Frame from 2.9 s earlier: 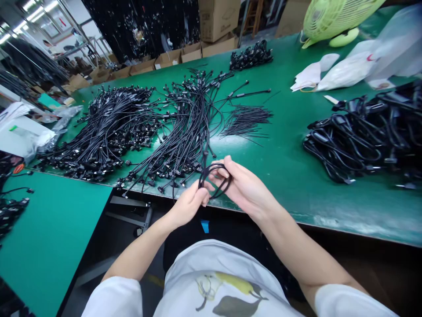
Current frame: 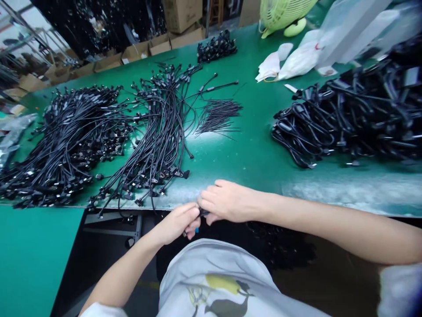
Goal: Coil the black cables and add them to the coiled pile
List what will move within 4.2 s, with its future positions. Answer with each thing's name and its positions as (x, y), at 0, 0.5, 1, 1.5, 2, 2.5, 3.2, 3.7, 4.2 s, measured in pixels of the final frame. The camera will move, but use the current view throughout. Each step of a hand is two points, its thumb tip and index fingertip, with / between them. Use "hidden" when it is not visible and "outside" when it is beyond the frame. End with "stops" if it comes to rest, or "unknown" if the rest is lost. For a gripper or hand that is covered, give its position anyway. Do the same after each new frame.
black cable: (202, 213) (208, 220) (188, 179) (188, 181) (190, 206) (180, 183) (171, 216) (180, 198) (178, 194)
thin black twist tie: hidden (229, 133) (223, 139) (188, 195) (181, 195) (172, 195) hidden hidden (181, 206)
left hand: (201, 207)/(200, 219) (209, 217)/(213, 233) (189, 183)/(192, 194) (190, 188)/(196, 180) (196, 206)/(196, 211) (178, 190)/(187, 185) (159, 196)/(179, 208) (175, 195)/(183, 185) (179, 196)/(183, 184)
right hand: (201, 219)/(206, 205) (218, 216)/(210, 213) (228, 139)/(236, 143) (197, 196)/(196, 197) (195, 214)/(196, 211) (183, 191)/(190, 197) (182, 208)/(189, 216) (186, 195)/(189, 199) (185, 198)/(192, 198)

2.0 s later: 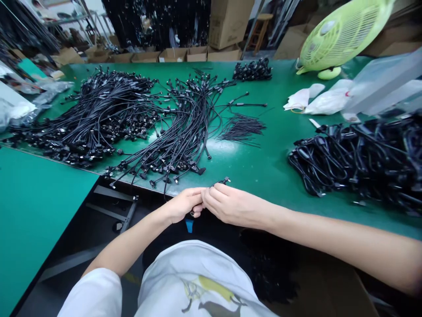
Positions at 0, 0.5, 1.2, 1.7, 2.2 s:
black cable: (206, 195) (203, 172) (188, 198) (199, 186) (198, 182)
left hand: (214, 195)/(209, 201) (200, 178)/(208, 176) (186, 176)/(199, 192) (196, 181)/(203, 176) (201, 182)/(203, 175)
right hand: (210, 202)/(209, 202) (205, 180)/(207, 187) (198, 195)/(202, 204) (205, 184)/(205, 190) (207, 185)/(210, 188)

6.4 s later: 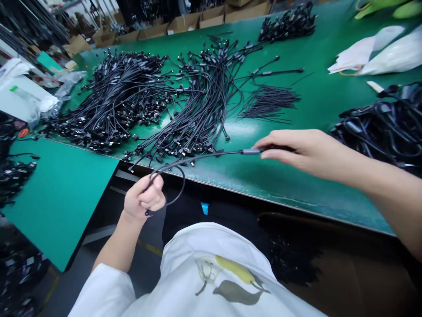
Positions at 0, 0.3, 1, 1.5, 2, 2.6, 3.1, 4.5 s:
black cable: (188, 162) (185, 144) (212, 168) (213, 168) (215, 173) (219, 179) (223, 178) (205, 158)
left hand: (151, 176)/(163, 186) (165, 163)/(182, 161) (216, 181)/(223, 183) (197, 162)/(211, 179) (194, 162)/(207, 182) (218, 181)/(214, 199) (207, 177)/(214, 192) (197, 150)/(216, 154)
right hand: (259, 154)/(253, 153) (262, 162)/(255, 157) (235, 193)/(232, 196) (227, 152)/(223, 167) (227, 158)/(228, 176) (238, 149)/(212, 158) (238, 150)/(221, 154) (208, 179)/(207, 167)

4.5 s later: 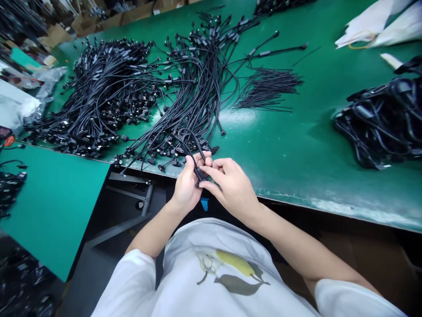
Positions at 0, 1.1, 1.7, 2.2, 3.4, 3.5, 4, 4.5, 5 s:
black cable: (196, 160) (250, 140) (217, 178) (215, 172) (215, 197) (213, 187) (183, 154) (215, 186) (220, 190)
left hand: (187, 153)/(208, 155) (184, 187)/(188, 190) (238, 179)/(241, 130) (157, 145)/(157, 123) (204, 195)/(212, 188) (219, 208)/(224, 211) (142, 162)/(161, 151) (211, 198)/(219, 206) (199, 177)/(213, 199)
right hand: (201, 184)/(200, 170) outside (258, 161)/(247, 142) (229, 191)/(221, 196) (242, 209)/(244, 212) (231, 204)/(237, 206) (264, 173)/(255, 170) (224, 193)/(227, 181) (229, 162)/(225, 176)

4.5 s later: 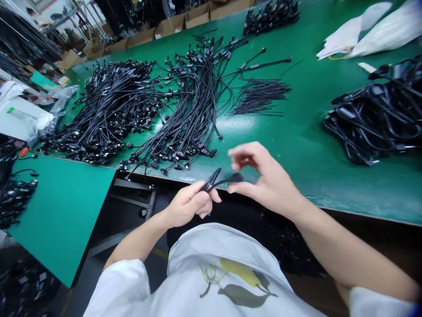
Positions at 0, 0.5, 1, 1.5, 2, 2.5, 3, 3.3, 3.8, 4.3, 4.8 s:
black cable: (212, 182) (218, 186) (206, 165) (215, 183) (223, 187) (233, 196) (192, 163) (192, 164) (218, 172) (220, 182) (223, 201)
left hand: (209, 192)/(218, 201) (198, 174)/(212, 196) (185, 163)/(196, 179) (216, 187)/(216, 202) (229, 190)/(231, 199) (236, 200)/(241, 210) (198, 160)/(201, 163) (198, 161)/(200, 165) (218, 181)/(221, 176) (217, 176)/(222, 189) (227, 195)/(220, 205)
right hand: (220, 187)/(224, 178) (224, 160)/(223, 174) (204, 175)/(210, 155) (212, 169)/(214, 175) (211, 158)/(218, 161) (225, 156)/(227, 162) (203, 187)/(195, 184) (209, 178)/(206, 180) (221, 164)/(216, 160) (236, 172)/(219, 175) (228, 196)/(232, 199)

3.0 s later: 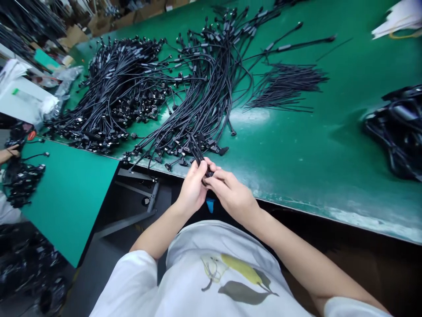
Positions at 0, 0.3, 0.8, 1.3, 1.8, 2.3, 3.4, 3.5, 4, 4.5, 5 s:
black cable: (200, 161) (200, 163) (228, 173) (230, 185) (231, 206) (231, 196) (228, 164) (224, 165) (214, 194) (216, 194) (215, 167)
thin black twist tie: hidden hidden hidden hidden hidden hidden (231, 171) (225, 173) (222, 170) (218, 167) (214, 163)
left hand: (207, 159)/(210, 162) (207, 161)/(208, 164) (227, 183)/(232, 177) (228, 179)/(232, 192) (237, 200)/(228, 209) (237, 193)/(234, 211) (227, 167)/(234, 162) (224, 169)/(232, 166) (221, 182)/(218, 192) (228, 184)/(223, 194) (216, 159)/(216, 166)
right hand: (210, 188)/(202, 184) (218, 180)/(214, 181) (233, 165)/(227, 160) (251, 176)/(230, 178) (238, 201)/(241, 204) (234, 200)/(247, 197) (237, 172)/(233, 170) (229, 178)/(224, 178) (222, 196)/(225, 192) (228, 194)/(228, 193) (220, 166)/(227, 173)

